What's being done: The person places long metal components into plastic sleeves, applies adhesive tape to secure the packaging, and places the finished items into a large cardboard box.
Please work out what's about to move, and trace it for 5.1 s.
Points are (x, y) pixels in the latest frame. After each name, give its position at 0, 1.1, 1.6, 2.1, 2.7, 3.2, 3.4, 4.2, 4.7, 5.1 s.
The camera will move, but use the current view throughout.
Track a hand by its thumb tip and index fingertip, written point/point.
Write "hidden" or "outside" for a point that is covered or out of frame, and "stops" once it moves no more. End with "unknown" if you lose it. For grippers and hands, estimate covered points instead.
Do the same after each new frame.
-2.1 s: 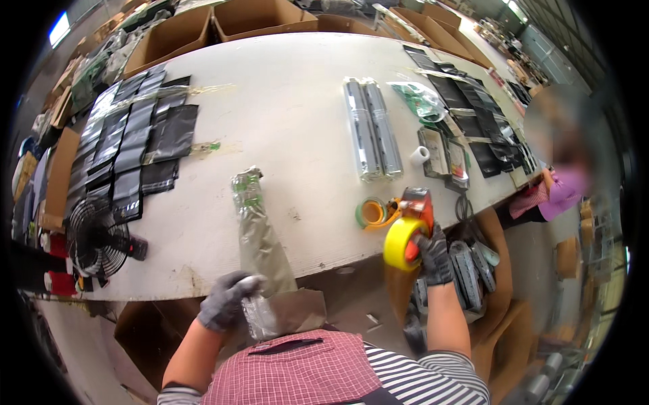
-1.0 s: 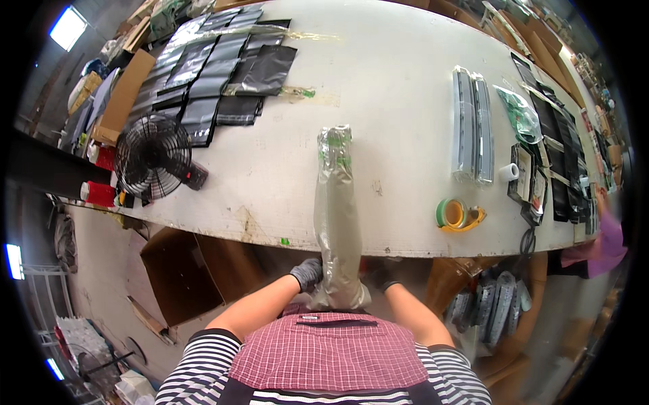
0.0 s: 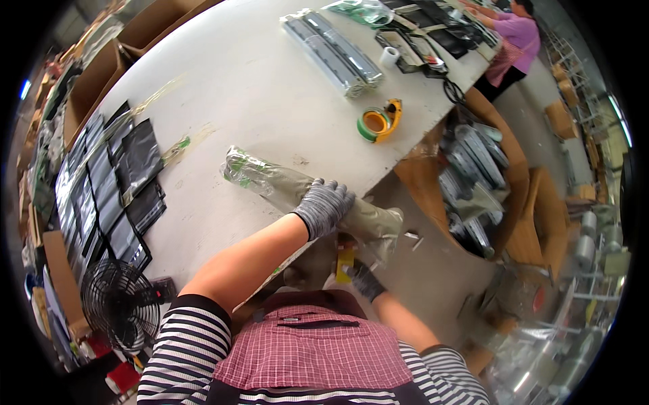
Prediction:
olive plastic-wrapped long package: (309, 194) (303, 200) (306, 199) (281, 187) (241, 168) (242, 164) (245, 174) (251, 153) (217, 155) (217, 155)
orange tape dispenser with yellow tape: (346, 258) (359, 266) (406, 183) (426, 170) (410, 100) stops
white shipping label: hidden hidden hidden hidden hidden hidden hidden (380, 54) (270, 163) (253, 172)
left hand: (331, 220)/(344, 196) (329, 228)/(344, 201) (329, 228)/(341, 202) (298, 217)/(311, 191) (322, 248)/(325, 236) (315, 243)/(305, 229) (309, 234)/(268, 223) (300, 210)/(274, 193) (284, 176)/(293, 171) (266, 188)/(277, 184)
right hand: (341, 266)/(335, 262) (391, 250)/(362, 246) (409, 167)/(404, 164) (411, 190)/(420, 168) (405, 92)/(399, 88) (390, 68)/(391, 63) (397, 67)/(399, 63) (395, 71)/(389, 71) (336, 153)/(326, 149) (313, 184)/(311, 185)

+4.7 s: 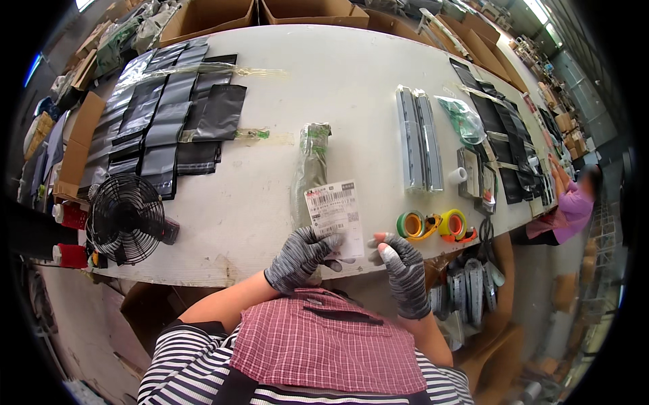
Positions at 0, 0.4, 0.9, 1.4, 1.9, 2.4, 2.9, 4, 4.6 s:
olive plastic-wrapped long package: (311, 187) (311, 187) (311, 187) (311, 187) (311, 187) (311, 187) (307, 202) (469, 246) (507, 268)
white shipping label: (335, 220) (319, 217) (336, 234) (327, 223) (313, 197) (311, 201) (317, 209) (457, 270) (506, 292)
left hand: (339, 238)/(345, 236) (321, 237)/(328, 236) (330, 253)/(331, 237) (300, 206)/(301, 207) (293, 224)/(304, 211) (330, 207)/(322, 180) (310, 256)/(302, 229) (455, 252)/(450, 245) (508, 280)/(501, 272)
right hand: (382, 248)/(377, 239) (354, 258)/(351, 256) (349, 252)/(345, 252) (401, 266)/(402, 267) (375, 337)/(381, 336) (368, 267)/(370, 259) (321, 225)/(333, 212) (432, 342)/(453, 302) (485, 355)/(501, 320)

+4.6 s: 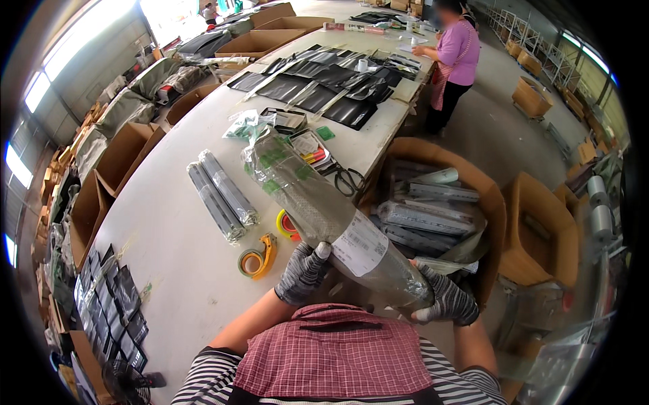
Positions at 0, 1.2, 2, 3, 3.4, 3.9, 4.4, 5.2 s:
olive plastic-wrapped long package: (335, 223) (536, 213) stops
short grey metal slides in clear wrap: (214, 202) (214, 202) (219, 196) (186, 307) (186, 306) (182, 299) stops
olive plastic sleeve: (469, 248) (469, 248) (469, 248) (460, 266) (459, 197) (293, 243) (315, 265) (474, 280)
left hand: (323, 245)/(337, 231) (442, 332)/(472, 314) (229, 226)/(216, 222) (214, 333)/(203, 330) (210, 329)/(192, 325) (247, 322)/(249, 291) (282, 322)/(291, 316) (263, 230)/(259, 212)
right hand: (415, 321)/(410, 263) (469, 243)/(470, 246) (388, 281)/(386, 283) (487, 233)/(484, 241) (475, 171)/(477, 166) (239, 349)/(239, 350) (229, 357)/(226, 359) (465, 241)/(466, 238)

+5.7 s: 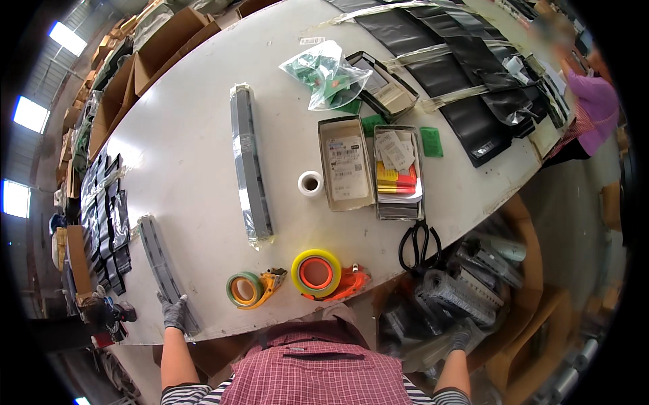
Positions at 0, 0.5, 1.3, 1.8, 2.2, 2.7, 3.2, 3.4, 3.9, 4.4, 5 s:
short grey metal slides in clear wrap: (163, 273) (193, 178) (224, 123) stops
olive plastic sleeve: (428, 352) (428, 360) (427, 370) (437, 364) (450, 351) (458, 350) (520, 279) (515, 274) (507, 252) stops
long silver metal slides in clear wrap: hidden hidden hidden hidden hidden hidden hidden hidden hidden (457, 301) (540, 352)
left hand: (183, 297)/(158, 291) (198, 195)/(187, 186) (257, 169)/(238, 138) (262, 152)/(247, 124) (334, 236)/(344, 202) (380, 301)/(391, 297) (370, 289)/(377, 281) (368, 291)/(374, 282) (368, 294)/(377, 282) (367, 295)/(375, 282) (422, 319)/(446, 295)
right hand: (459, 327)/(464, 321) (447, 328)/(448, 321) (436, 377)/(438, 377) (432, 361)/(438, 363) (437, 325)/(447, 345) (455, 345)/(455, 348) (541, 279)/(537, 279) (513, 252)/(504, 249) (442, 274)/(439, 266) (452, 308)/(452, 290) (546, 360)/(562, 339)

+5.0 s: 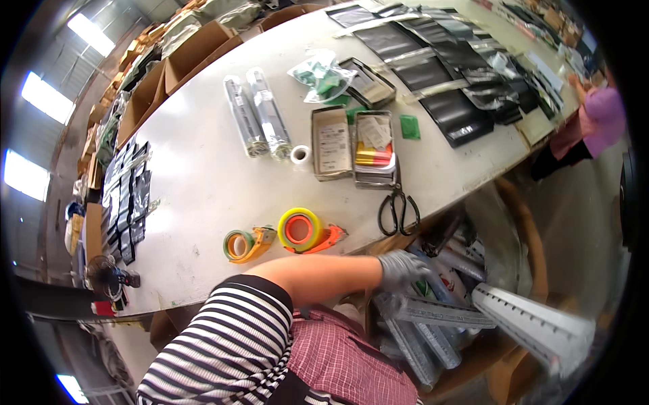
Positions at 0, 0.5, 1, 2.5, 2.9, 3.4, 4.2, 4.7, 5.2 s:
orange tape dispenser with yellow tape: (308, 232) (308, 232) (308, 232) (181, 338) (235, 343) (289, 286) (210, 335) (207, 340) (282, 304)
long silver metal slides in clear wrap: (529, 324) (279, 390) (186, 245) (179, 247) (179, 247) (179, 247) (200, 253) (206, 253) (208, 254)
left hand: (405, 292)/(430, 270) (302, 378)/(312, 391) (185, 227)/(203, 217) (197, 309)/(210, 320) (205, 331)/(211, 334) (235, 312)/(239, 313) (236, 297)/(258, 288) (236, 299)/(258, 290) (233, 299)/(252, 291)
right hand: (542, 344)/(560, 323) (463, 380)/(533, 344) (255, 333)/(267, 300) (223, 346)/(221, 334) (283, 349)/(279, 337) (303, 292)/(312, 287) (217, 342)/(224, 331) (243, 348)/(232, 324) (280, 289)/(305, 281)

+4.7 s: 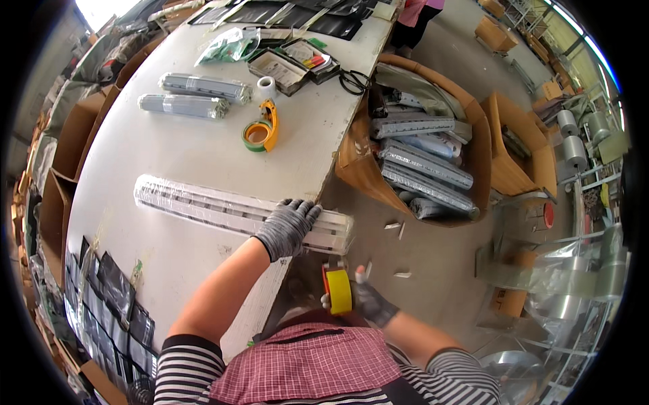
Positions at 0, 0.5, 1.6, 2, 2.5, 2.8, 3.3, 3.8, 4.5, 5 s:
orange tape dispenser with yellow tape: (337, 289) (350, 170) (422, 283) (423, 271) (411, 242) (379, 240) (358, 182) (319, 276) (352, 185) (346, 171)
long silver metal slides in clear wrap: (243, 214) (244, 218) (254, 218) (152, 168) (227, 223) (224, 224) (224, 224) (231, 202) stops
left hand: (304, 246)/(316, 207) (301, 253)/(312, 214) (260, 248)/(269, 196) (135, 131)/(126, 122) (167, 206)/(154, 201) (359, 312)/(361, 274) (317, 274)/(322, 284) (300, 229)/(308, 194) (296, 231)/(304, 204) (299, 245)/(303, 209)
right hand: (365, 265)/(327, 272) (335, 175)/(343, 157) (408, 278)/(422, 270) (423, 261)/(426, 254) (447, 216)/(426, 216) (423, 208)/(394, 209) (370, 155)/(360, 158) (350, 248)/(312, 261) (411, 148)/(350, 153) (338, 188)/(338, 163)

